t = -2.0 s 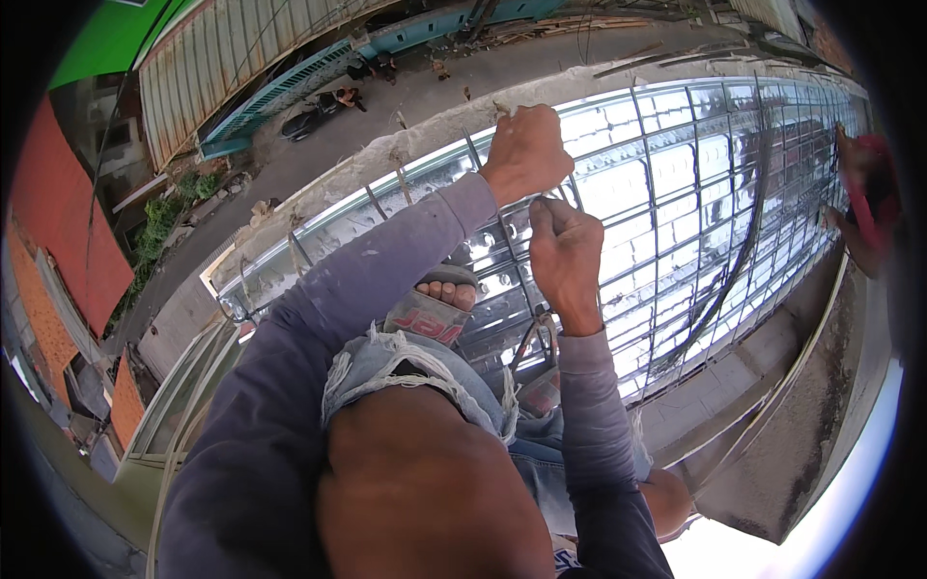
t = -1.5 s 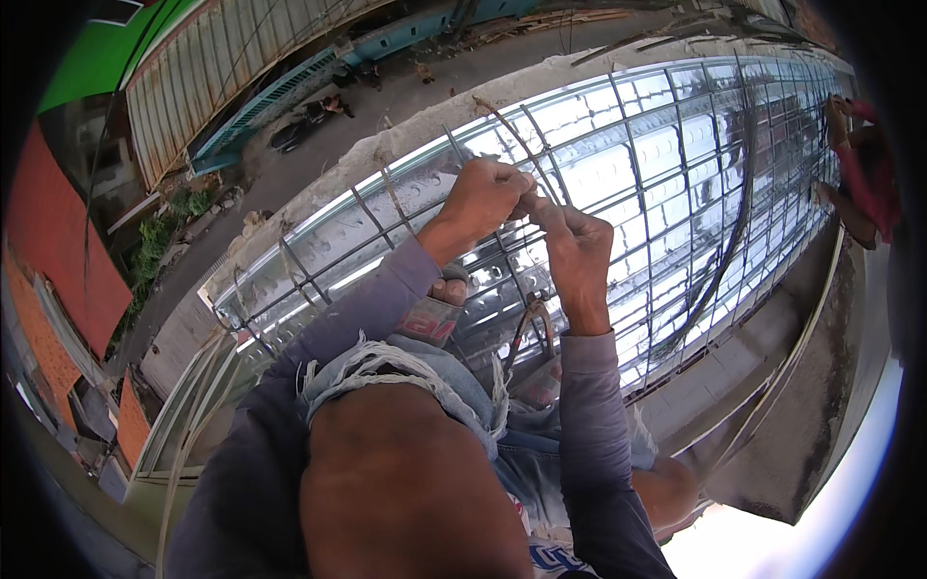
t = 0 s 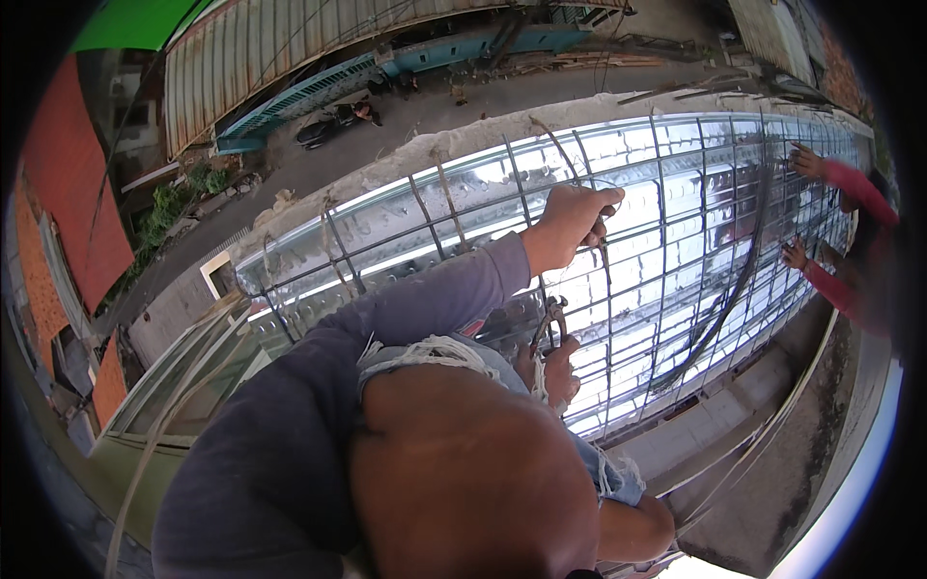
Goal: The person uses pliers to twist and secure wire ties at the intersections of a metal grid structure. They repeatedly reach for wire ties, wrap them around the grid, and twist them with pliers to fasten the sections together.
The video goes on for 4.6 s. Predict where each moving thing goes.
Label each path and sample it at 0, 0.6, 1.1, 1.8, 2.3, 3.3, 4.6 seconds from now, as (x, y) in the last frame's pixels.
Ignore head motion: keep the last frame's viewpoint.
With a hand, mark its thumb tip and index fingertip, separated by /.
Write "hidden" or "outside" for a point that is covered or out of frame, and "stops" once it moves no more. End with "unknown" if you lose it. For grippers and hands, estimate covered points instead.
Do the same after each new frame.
metal pliers with red and black handles: (547, 330) (597, 347) (636, 213) (633, 178) (615, 167) (611, 172) (627, 202)
short thin wire tie: (605, 203) (584, 185) (586, 188) (590, 191) (579, 184) stops
left hand: (622, 197)/(613, 212) (585, 224)/(578, 192) (591, 245)/(593, 246) (612, 238)/(618, 240) (613, 236)/(618, 240) (610, 238)/(615, 246) (680, 295)/(680, 313)
right hand: (526, 348)/(562, 348) (589, 338)/(584, 331) (658, 242)/(640, 200) (654, 202)/(628, 168) (639, 199)/(618, 156) (640, 177)/(650, 176) (628, 240)/(664, 233)

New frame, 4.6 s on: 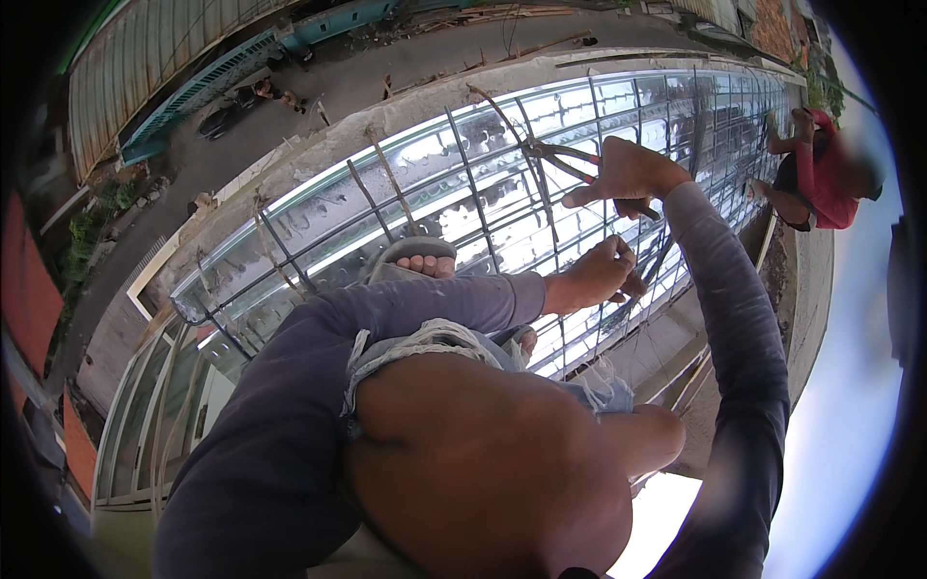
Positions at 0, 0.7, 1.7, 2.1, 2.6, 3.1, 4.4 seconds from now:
metal pliers with red and black handles: (587, 171) (605, 177) (622, 159) (621, 149) (602, 155) (597, 164) (614, 141)
left hand: (634, 249)/(635, 265) (611, 207)/(621, 154) (619, 186)/(607, 169) (620, 179)/(609, 161) (631, 180)/(610, 157) (630, 197)/(625, 169) (622, 180)/(613, 164)
right hand: (581, 202)/(615, 192) (634, 183)/(621, 152) (705, 178)/(715, 190) (645, 165)/(640, 128) (643, 191)/(647, 179) (635, 188)/(640, 176) (635, 135)/(637, 116)

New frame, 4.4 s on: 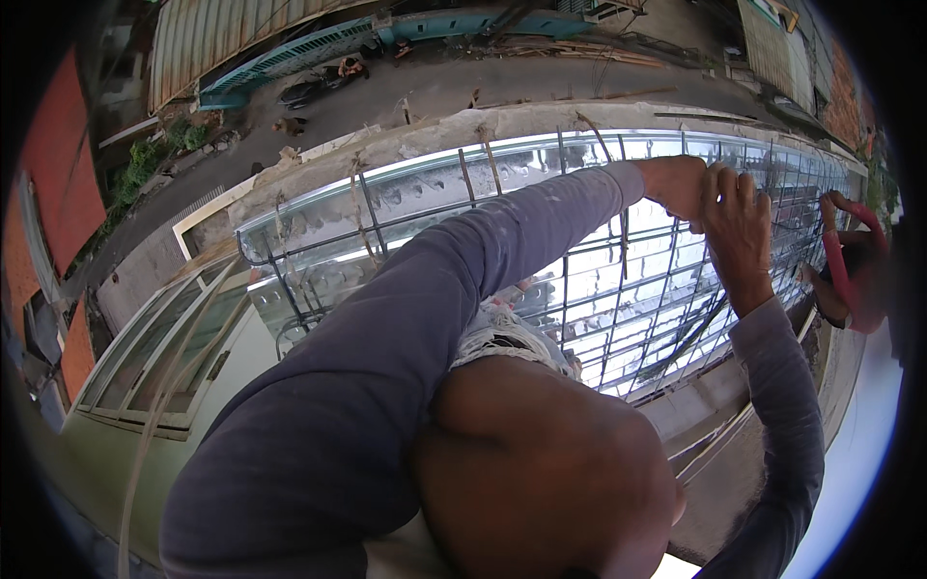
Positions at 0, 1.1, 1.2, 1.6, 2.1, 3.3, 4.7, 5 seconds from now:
metal pliers with red and black handles: (698, 195) (667, 275) (663, 289) (638, 347) (628, 349) (618, 353) stops
bundle of dark tie wire: (713, 311) (713, 311) (713, 311) (713, 311) (713, 311) (713, 311) (713, 311) (787, 328)
left hand: (695, 234)/(689, 218) (642, 289)/(647, 270) (644, 308)/(646, 283) (676, 349)/(650, 359) (575, 350)/(559, 357) (781, 273)/(766, 251) (777, 73)/(762, 90) (785, 95)/(766, 119)
right hand: (716, 194)/(722, 177) (674, 317)/(684, 314) (672, 335)/(679, 336) (664, 364)/(682, 325) (628, 373)/(637, 338) (727, 381)/(715, 362) (690, 364)/(688, 360) (691, 334)/(701, 332)

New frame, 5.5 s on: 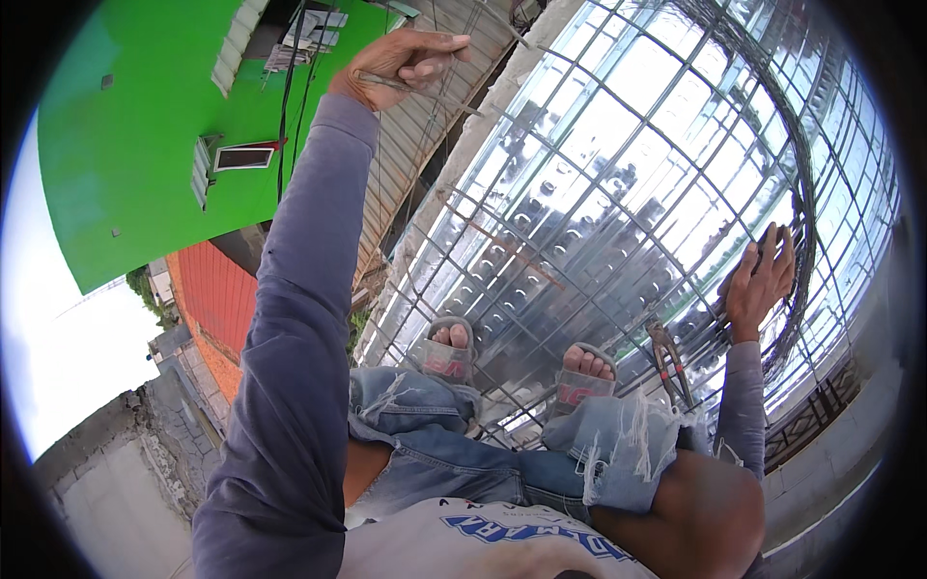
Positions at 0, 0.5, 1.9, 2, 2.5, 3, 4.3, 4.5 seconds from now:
metal pliers with red and black handles: (668, 362) (668, 362) (640, 207) (615, 171) (332, 51) (311, 51) (415, 57) (424, 63)
left hand: (459, 35)/(464, 54) (469, 25)/(473, 48) (615, 308)/(637, 228) (585, 226)/(614, 169) outside (277, 21)/(312, 32) (388, 42)/(407, 42) (394, 49)/(410, 49)
right hand: (755, 246)/(775, 222) (762, 254)/(782, 232) (638, 311)/(625, 259) (641, 265)/(609, 219) unknown

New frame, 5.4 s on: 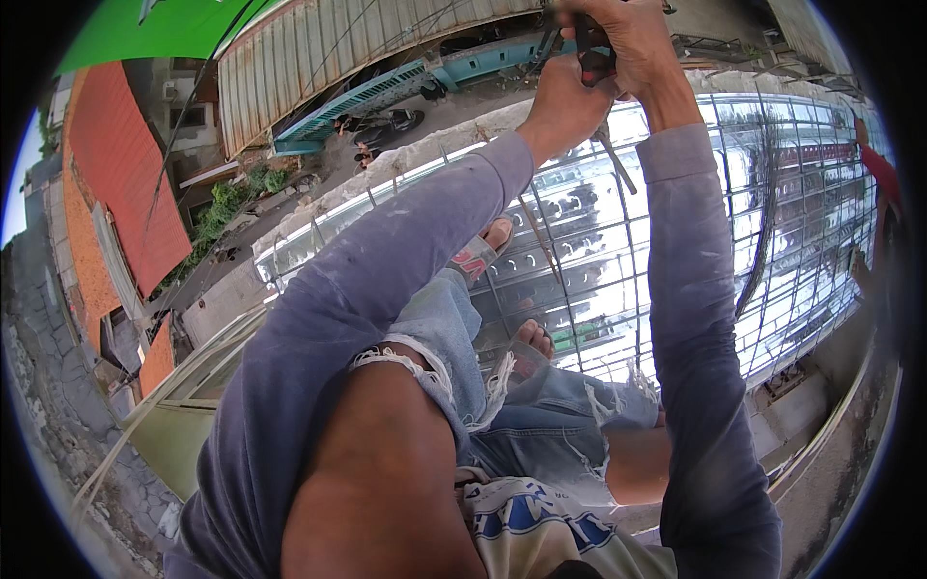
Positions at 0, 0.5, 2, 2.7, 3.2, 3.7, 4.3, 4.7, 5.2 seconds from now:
metal pliers with red and black handles: (594, 61) (599, 89) (618, 151) (630, 115) (615, 158) (626, 158) (624, 146) (611, 156) (601, 144)
short steel rebar rod: (611, 153) (612, 125) (610, 202) (619, 213) (618, 220) (617, 212) (617, 201) (614, 194) (607, 179)
left hand: (622, 86)/(617, 78) (622, 40)/(621, 46) (648, 101)/(653, 85) (670, 140)/(657, 140) (648, 174)/(643, 139) (659, 208)/(660, 164) (555, 147)/(526, 165) (605, 127)/(625, 151) (594, 141)/(627, 159)
right hand: outside outside (599, 11)/(611, 42) (592, 39)/(609, 74) (571, 114)/(599, 136) (585, 114)/(604, 140) (582, 84)/(602, 107) (587, 86)/(607, 115) (565, 117)/(590, 132)

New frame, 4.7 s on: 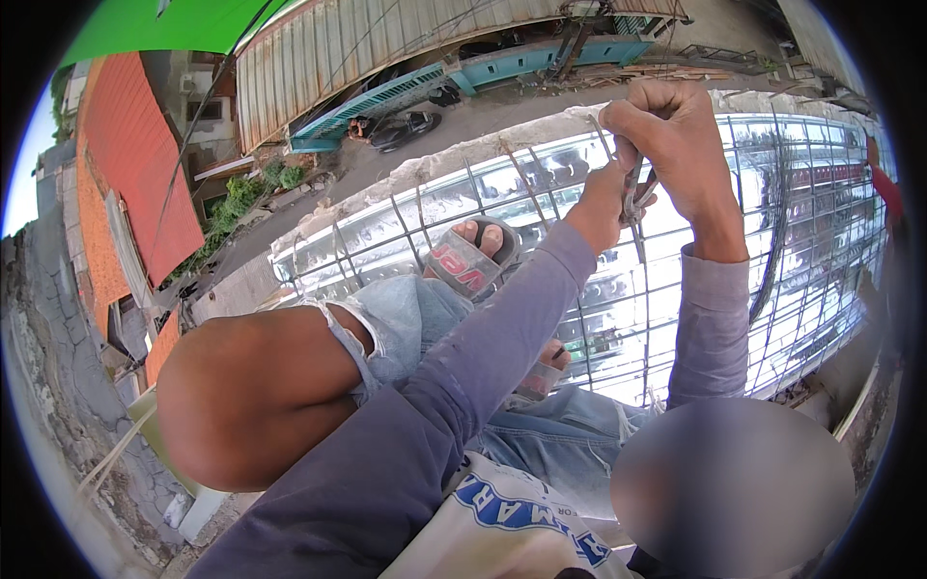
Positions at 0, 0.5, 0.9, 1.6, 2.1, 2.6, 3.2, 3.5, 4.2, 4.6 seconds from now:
metal pliers with red and black handles: (634, 185) (626, 174) (634, 144) (614, 184) (602, 209) (577, 202) (568, 222) (609, 230) (608, 209) (579, 212)
short steel rebar rod: (632, 214) (627, 202) (628, 189) (600, 140) (620, 199) (621, 188) (606, 183) (623, 183) stops
left hand: (627, 149)/(645, 173) (616, 162)/(646, 180) (605, 162)/(638, 179) (591, 171)/(627, 182) (531, 150)/(570, 174) (590, 176)/(570, 213) (568, 249)/(550, 243) (601, 264)/(590, 264) (598, 244)/(583, 240) (585, 234)/(554, 241)
right hand: (616, 117)/(633, 145) (593, 145)/(616, 161) (614, 97)/(633, 119) (548, 168)/(570, 189) (503, 177)/(520, 182) (551, 247)/(578, 215) (679, 227)/(658, 219) (706, 234)/(690, 218) (666, 205)/(671, 204) (660, 221)/(669, 213)

